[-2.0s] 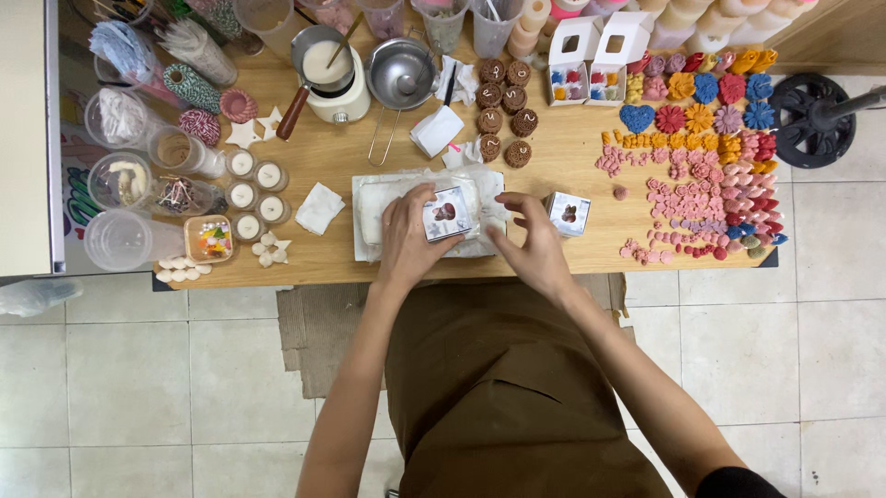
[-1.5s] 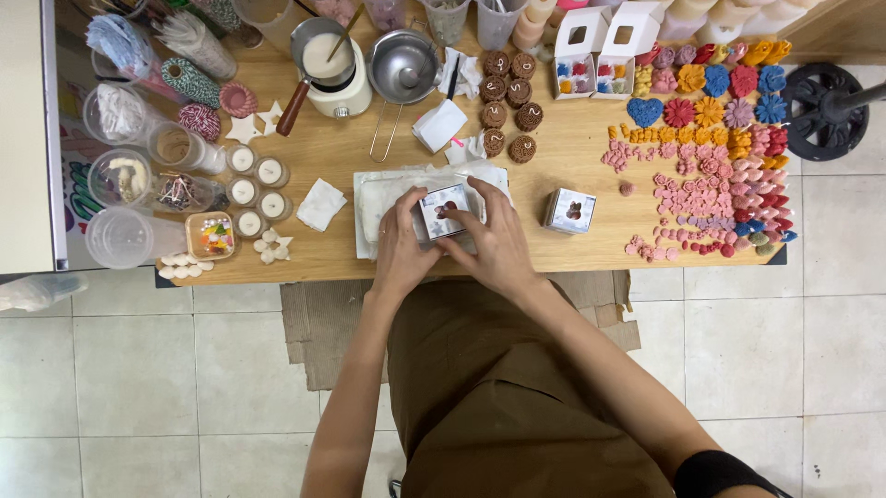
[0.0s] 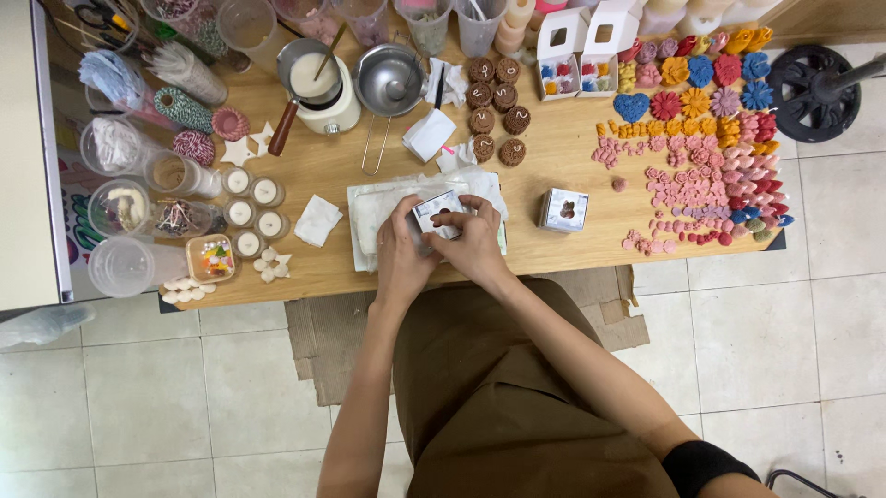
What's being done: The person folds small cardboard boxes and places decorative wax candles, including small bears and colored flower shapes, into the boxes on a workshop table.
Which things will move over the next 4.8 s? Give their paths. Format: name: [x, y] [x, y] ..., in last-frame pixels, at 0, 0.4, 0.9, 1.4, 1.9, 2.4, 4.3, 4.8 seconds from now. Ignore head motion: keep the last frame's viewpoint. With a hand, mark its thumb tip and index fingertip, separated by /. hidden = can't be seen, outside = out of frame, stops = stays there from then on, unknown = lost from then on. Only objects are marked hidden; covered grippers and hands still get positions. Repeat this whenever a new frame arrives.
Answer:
small box with bunny cutout: [440, 216] [432, 218] [438, 237] [510, 304] [572, 213] [579, 195] stops
white lidded box of colored candles: [558, 75] [558, 75] [558, 75] [558, 75] [558, 75] [558, 75] [551, 128] [572, 88]
left hand: [442, 247]/[413, 198] [428, 247]/[397, 166] [441, 269]/[399, 197] [508, 332]/[495, 249] [500, 317]/[494, 251] [497, 326]/[491, 265] unknown
right hand: [428, 240]/[437, 220] [459, 256]/[453, 184] [454, 264]/[448, 195] [536, 329]/[528, 270] [583, 235]/[600, 192] [571, 242]/[591, 180] [561, 127]/[547, 89] [587, 108]/[590, 64]

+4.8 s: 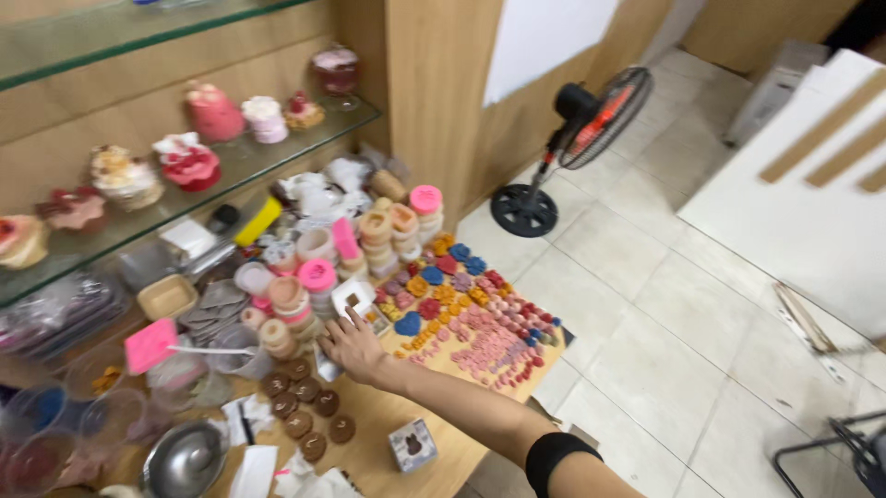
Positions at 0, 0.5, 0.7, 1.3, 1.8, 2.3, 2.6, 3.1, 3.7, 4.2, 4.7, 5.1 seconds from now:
white lidded box of colored candles: [327, 360] [346, 466] outside outside outside outside outside outside outside outside outside outside
right hand: [346, 366]/[322, 341] [360, 485]/[325, 430] outside/[299, 488] outside outside outside outside outside outside outside outside outside

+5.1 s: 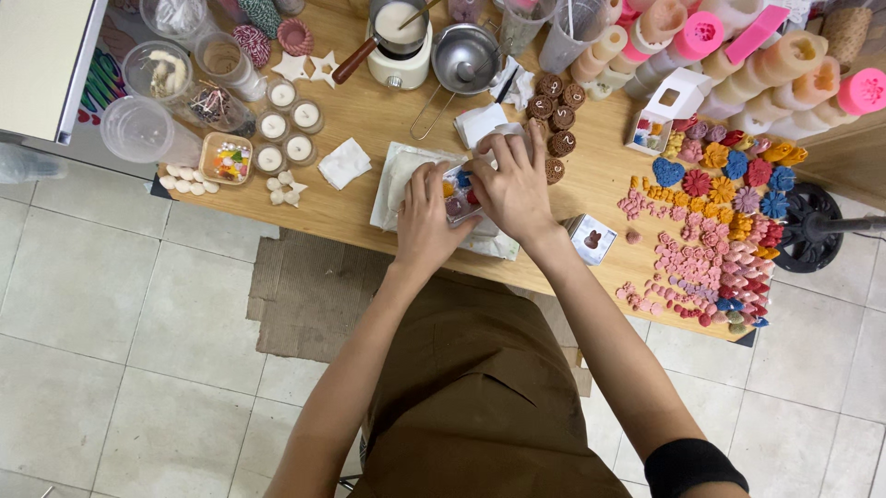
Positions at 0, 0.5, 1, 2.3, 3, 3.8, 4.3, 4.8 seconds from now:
white lidded box of colored candles: [460, 191] [473, 198] [483, 197] [478, 203] [473, 215] [478, 211] stops
left hand: [477, 222]/[443, 165] [473, 245]/[437, 185] [479, 196]/[432, 131] [451, 206]/[450, 184] [451, 208]/[446, 195] [451, 207]/[443, 187] [455, 200]/[448, 199] [457, 198]/[449, 200]
right hand: [475, 180]/[471, 167] [496, 195]/[504, 192] [508, 227]/[531, 210] [507, 219]/[532, 190] [470, 219]/[471, 212] [500, 213]/[503, 205] [487, 212]/[490, 205] [484, 218]/[487, 212]

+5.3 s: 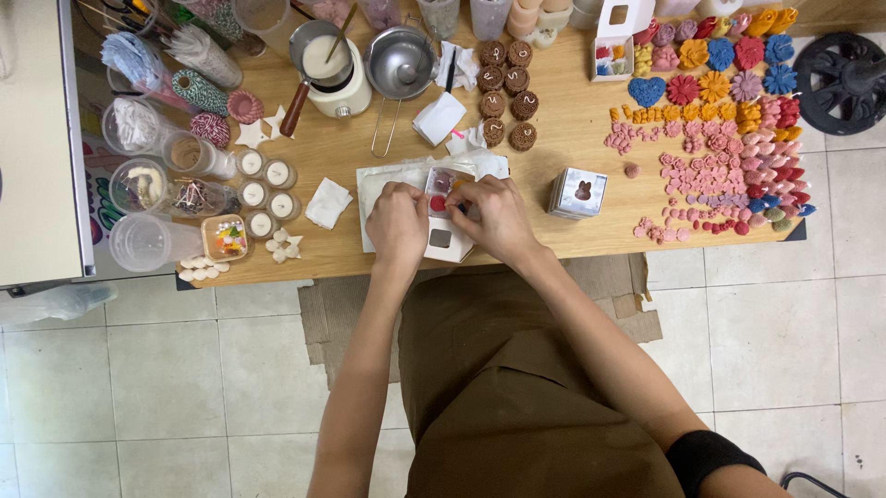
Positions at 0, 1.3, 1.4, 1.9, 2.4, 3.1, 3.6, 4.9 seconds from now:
left hand: [425, 196]/[419, 200] [422, 197]/[416, 190] [423, 198]/[416, 192] [423, 180]/[417, 173] [431, 188]/[418, 167] [429, 182]/[423, 176] stops
right hand: [452, 211]/[453, 205] [458, 196]/[459, 188] [458, 192]/[457, 184] [448, 187]/[448, 180] [471, 170]/[472, 167] [461, 186]/[462, 179] [457, 188]/[458, 182] [455, 188]/[456, 179]

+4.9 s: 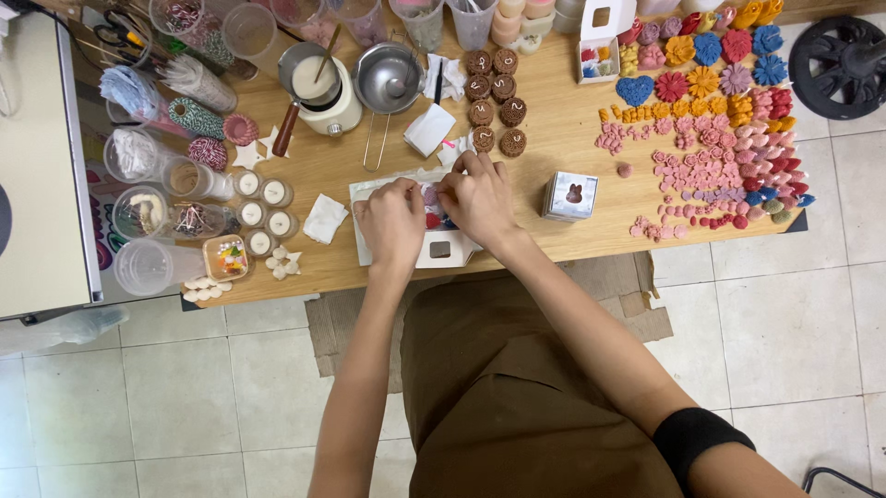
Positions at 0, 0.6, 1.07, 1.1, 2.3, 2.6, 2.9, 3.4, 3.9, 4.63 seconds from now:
left hand: [417, 189]/[414, 190] [421, 199]/[416, 200] [424, 201]/[419, 204] [424, 200]/[418, 204] [418, 212]/[411, 194] [451, 233]/[423, 170] [456, 252]/[438, 176] [452, 247]/[423, 178] [417, 212]/[411, 205] [423, 217]/[413, 209]
right hand: [444, 198]/[445, 189] [444, 197]/[446, 189] [443, 198]/[445, 188] [443, 198]/[444, 189] [516, 197]/[482, 221] [463, 251]/[509, 192] [477, 252]/[495, 215] [509, 183]/[518, 159] [459, 142]/[478, 121] [440, 219]/[437, 210]

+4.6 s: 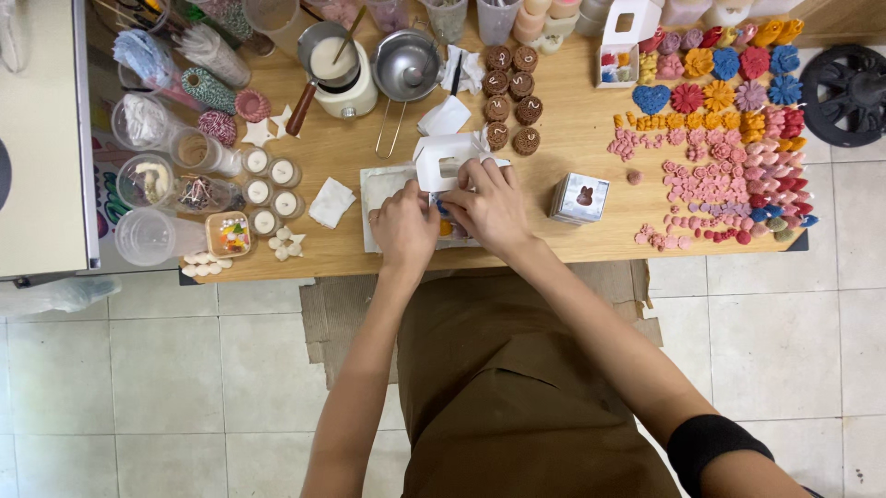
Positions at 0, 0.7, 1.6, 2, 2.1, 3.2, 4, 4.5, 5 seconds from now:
left hand: [431, 208]/[422, 199] [433, 205]/[416, 187] [431, 203]/[415, 182] [432, 212]/[422, 196] [431, 212]/[421, 197] [426, 226]/[420, 212] stops
right hand: [450, 210]/[448, 201] [457, 206]/[459, 201] [455, 209]/[458, 201] [454, 210]/[454, 197] [453, 210]/[454, 196] [441, 232]/[442, 223] stops

